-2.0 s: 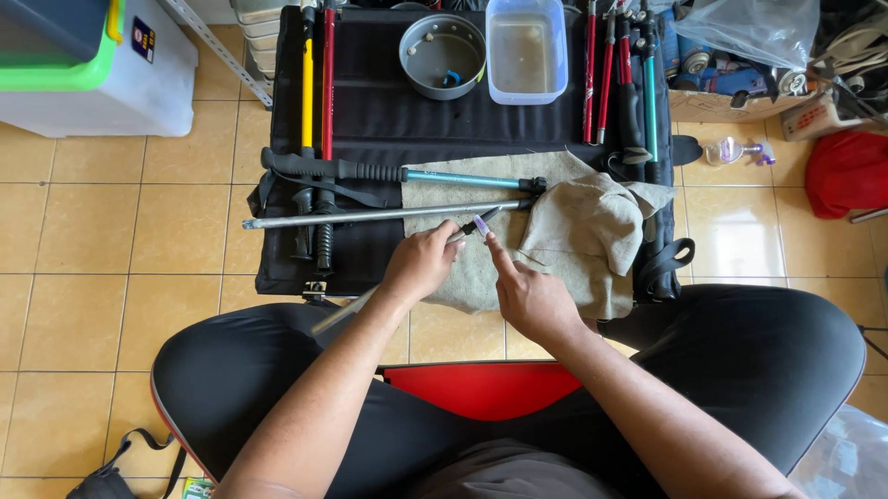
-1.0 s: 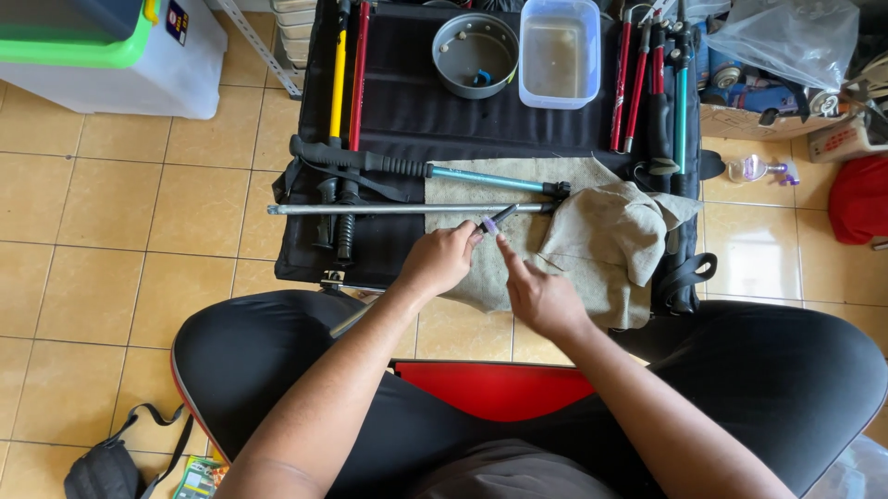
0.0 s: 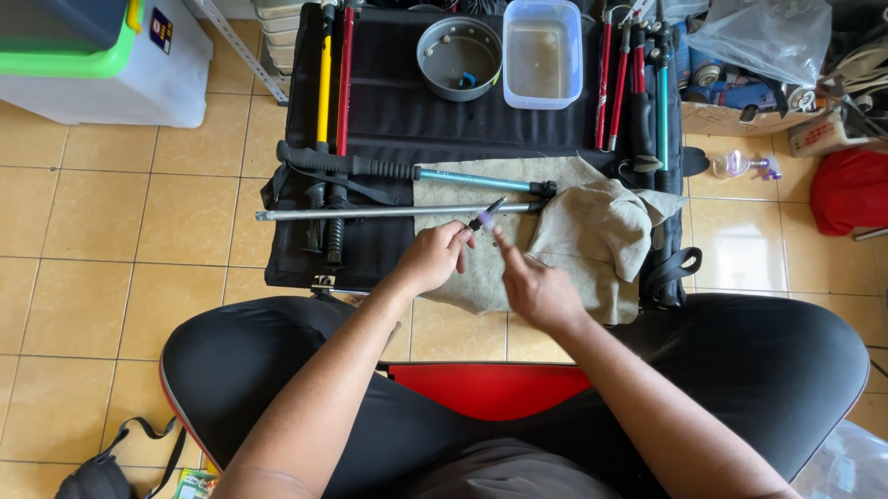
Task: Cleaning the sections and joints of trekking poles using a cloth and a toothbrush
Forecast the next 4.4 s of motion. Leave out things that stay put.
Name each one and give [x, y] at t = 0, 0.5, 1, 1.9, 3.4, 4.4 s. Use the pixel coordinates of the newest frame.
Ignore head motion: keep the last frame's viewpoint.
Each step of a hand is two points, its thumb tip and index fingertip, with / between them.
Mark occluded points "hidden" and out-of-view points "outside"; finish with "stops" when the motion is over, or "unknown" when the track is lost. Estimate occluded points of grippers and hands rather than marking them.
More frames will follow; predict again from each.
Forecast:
purple toothbrush: [501, 240] [500, 238] [511, 229] [528, 224] [488, 248] [526, 219]
left hand: [467, 230]/[473, 248] [468, 230]/[474, 249] [469, 232]/[472, 248] [473, 228]/[472, 241] [466, 241]/[465, 237] [465, 246]/[470, 229]
right hand: [505, 268]/[483, 227] [512, 262]/[491, 225] [520, 260]/[504, 219] [522, 255]/[517, 218] [502, 276]/[483, 244] [530, 251]/[520, 209]

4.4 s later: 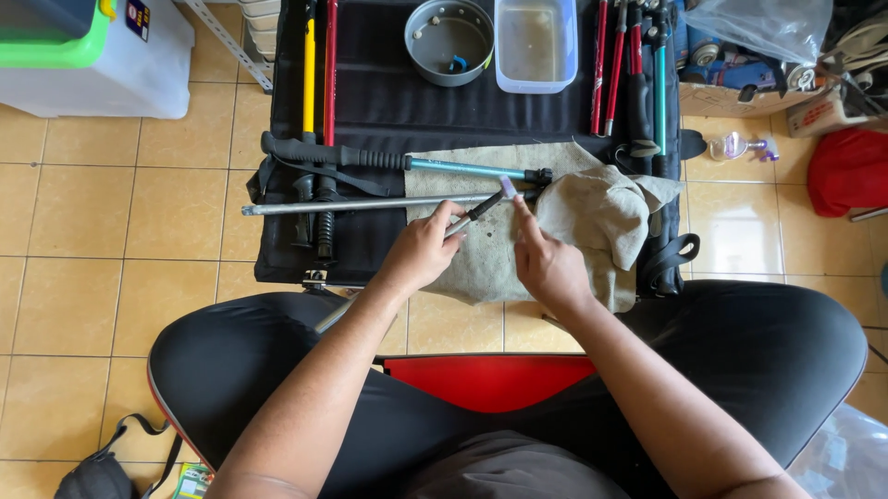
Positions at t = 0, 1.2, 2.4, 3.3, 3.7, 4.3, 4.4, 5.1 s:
purple toothbrush: [520, 208] [513, 213] [489, 236] [491, 233] [494, 231] [498, 224] [499, 223] [491, 235]
silver pole section with black tip: [413, 259] [410, 253] [401, 259] [392, 254] [393, 249] [412, 261] [412, 262] [400, 258]
left hand: [458, 238]/[463, 220] [457, 231]/[459, 231] [451, 225]/[451, 227] [446, 227]/[448, 225] [446, 223]/[447, 219] [472, 241]/[475, 237] [470, 243]/[471, 235] [453, 224]/[453, 219]
right hand: [525, 241]/[514, 198] [520, 245]/[508, 204] [502, 268]/[483, 227] [506, 263]/[487, 224] [507, 262]/[488, 223] [510, 254]/[493, 214] [512, 254]/[495, 216] [507, 267]/[483, 225]

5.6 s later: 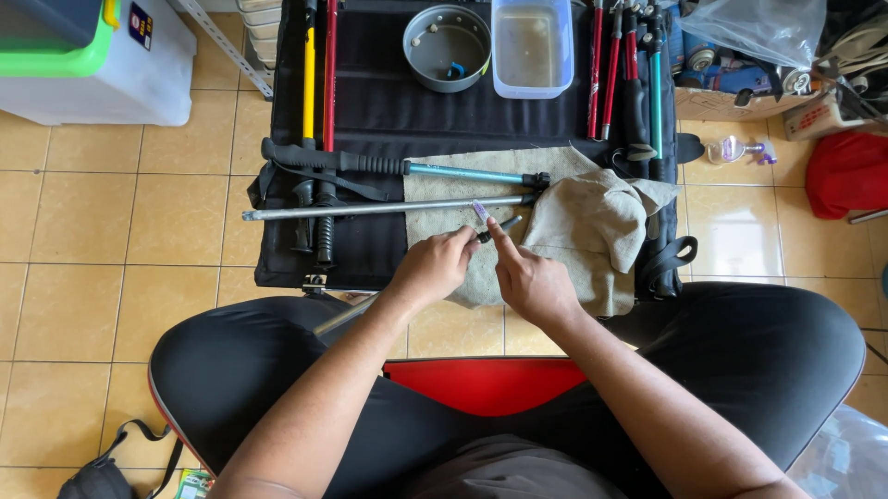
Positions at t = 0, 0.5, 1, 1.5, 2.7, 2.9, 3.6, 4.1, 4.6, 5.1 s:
purple toothbrush: [494, 230] [488, 235] [478, 237] [508, 219] [490, 229] [488, 235] [526, 222] [481, 262] [486, 274] [486, 274]
silver pole section with black tip: [419, 274] [409, 258] [404, 264] [406, 261] [409, 270] [398, 264] [389, 264] [382, 250] [369, 251] [366, 249]
small beige wiping rag: [601, 215] [601, 215] [601, 215] [601, 215] [601, 215] [601, 215] [601, 215] [601, 215] [596, 213] [442, 217]
left hand: [472, 245]/[474, 248] [454, 225]/[454, 216] [456, 230]/[456, 231] [460, 230]/[459, 224] [466, 239]/[471, 235] [452, 227]/[453, 226] [450, 233]/[448, 225] [440, 216]/[440, 211] [419, 215]/[413, 204] [404, 211]/[405, 203]
right hand: [506, 259]/[486, 220] [501, 265]/[481, 225] [495, 263]/[472, 234] [516, 249]/[503, 211] [504, 259]/[488, 222] [502, 263]/[484, 225] [521, 235]/[527, 226] [494, 270]/[492, 262] [594, 218]/[607, 199] [451, 219]/[455, 198]

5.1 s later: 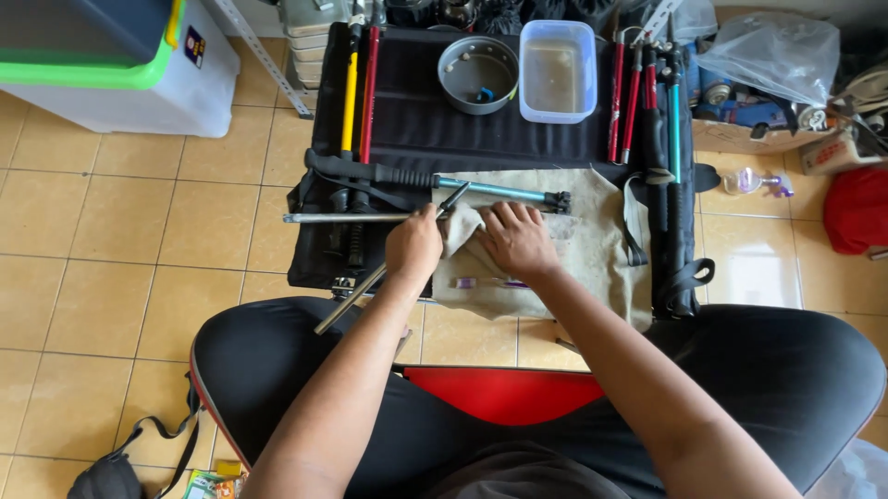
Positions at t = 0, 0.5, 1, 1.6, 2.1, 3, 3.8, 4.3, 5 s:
silver pole section with black tip: [393, 258] [395, 258] [404, 259] [425, 259] [432, 251] [430, 255] [491, 226] [503, 251] [486, 214]
small beige wiping rag: [472, 227] [477, 224] [578, 217] [518, 273] [541, 254] [526, 263] [645, 212] [626, 253] [666, 217]
left hand: [431, 223]/[433, 216] [436, 223]/[434, 215] [464, 227]/[455, 213] [500, 259]/[497, 256] [507, 248]/[509, 237] [499, 254]/[503, 250] [477, 239]/[472, 228] [494, 261]/[486, 250] [473, 232]/[466, 224]
right hand: [477, 232]/[482, 212] [501, 219]/[504, 223] [600, 187]/[603, 181] [520, 264]/[520, 247] [555, 212]/[544, 223] [528, 244]/[528, 243] [702, 199]/[683, 190] [527, 253]/[527, 239] [722, 180]/[689, 178]

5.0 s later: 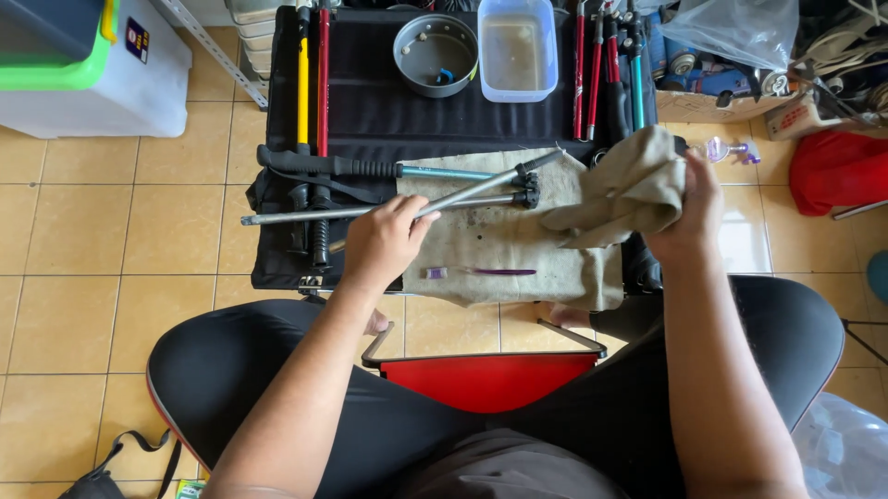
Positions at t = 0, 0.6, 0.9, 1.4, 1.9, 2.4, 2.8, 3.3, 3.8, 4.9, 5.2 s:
silver pole section with black tip: [450, 200] [453, 224] [450, 220] [454, 210] [488, 195] [479, 201] [509, 210] [466, 242] [640, 173] [502, 159] [478, 174]
small beige wiping rag: [629, 191] [504, 225] [499, 230] [530, 210] [470, 197] [504, 247] [420, 165] [480, 224] [345, 213] [501, 184] [506, 199]
left hand: [437, 219]/[429, 211] [445, 232]/[444, 221] [439, 229]/[443, 212] [524, 223]/[519, 226] [501, 197]/[490, 211] [536, 225]/[525, 229] [438, 183]/[423, 178] [509, 240]/[500, 251] [337, 191]/[321, 212] [478, 171]/[493, 171] [526, 189]/[509, 201]
right hand: [682, 150]/[651, 149] [525, 225]/[527, 182] [536, 234]/[537, 218] [536, 242]/[542, 224] [562, 243]/[563, 251] [555, 249]/[560, 246] [595, 255]/[583, 241] [524, 257]/[528, 249] [679, 205]/[690, 226] [541, 215]/[519, 239] [515, 225]/[511, 260]

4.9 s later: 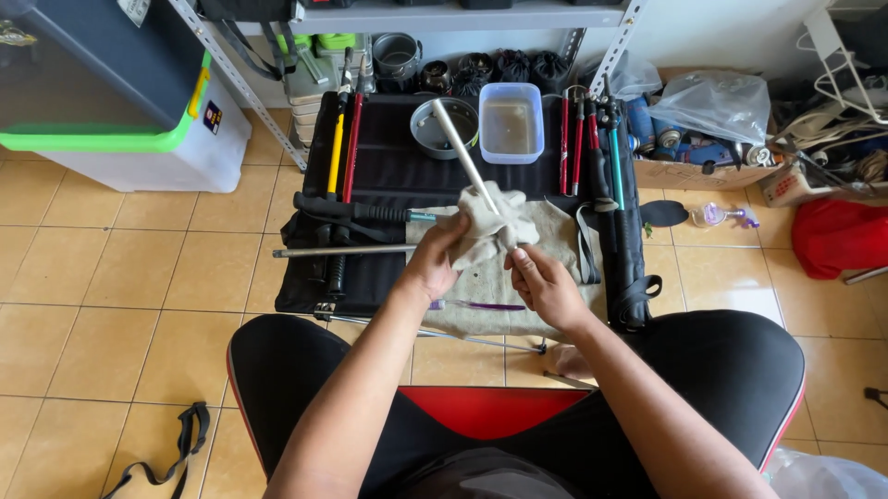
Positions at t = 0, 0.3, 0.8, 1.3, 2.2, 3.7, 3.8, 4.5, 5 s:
silver pole section with black tip: [488, 202] [469, 215] [478, 229] [503, 255] [494, 252] [529, 260] [543, 261] [538, 244] [542, 221]
small beige wiping rag: [490, 225] [493, 235] [489, 225] [473, 217] [447, 204] [536, 245] [542, 259] [490, 236] [417, 197]
left hand: [469, 212]/[484, 214] [507, 226]/[496, 238] [489, 195]/[486, 214] [472, 188]/[471, 202] [445, 172]/[442, 185] [545, 259]/[527, 262] [559, 283]/[542, 288] [511, 248]/[492, 247] [441, 213]/[422, 200]
right hand: [522, 249]/[504, 270] [500, 258]/[498, 289] [508, 261]/[500, 286] [519, 281]/[530, 292] [523, 272]/[522, 297] [608, 217]/[586, 223] [619, 213]/[600, 224] [603, 217]/[607, 214] [635, 226]/[638, 236]

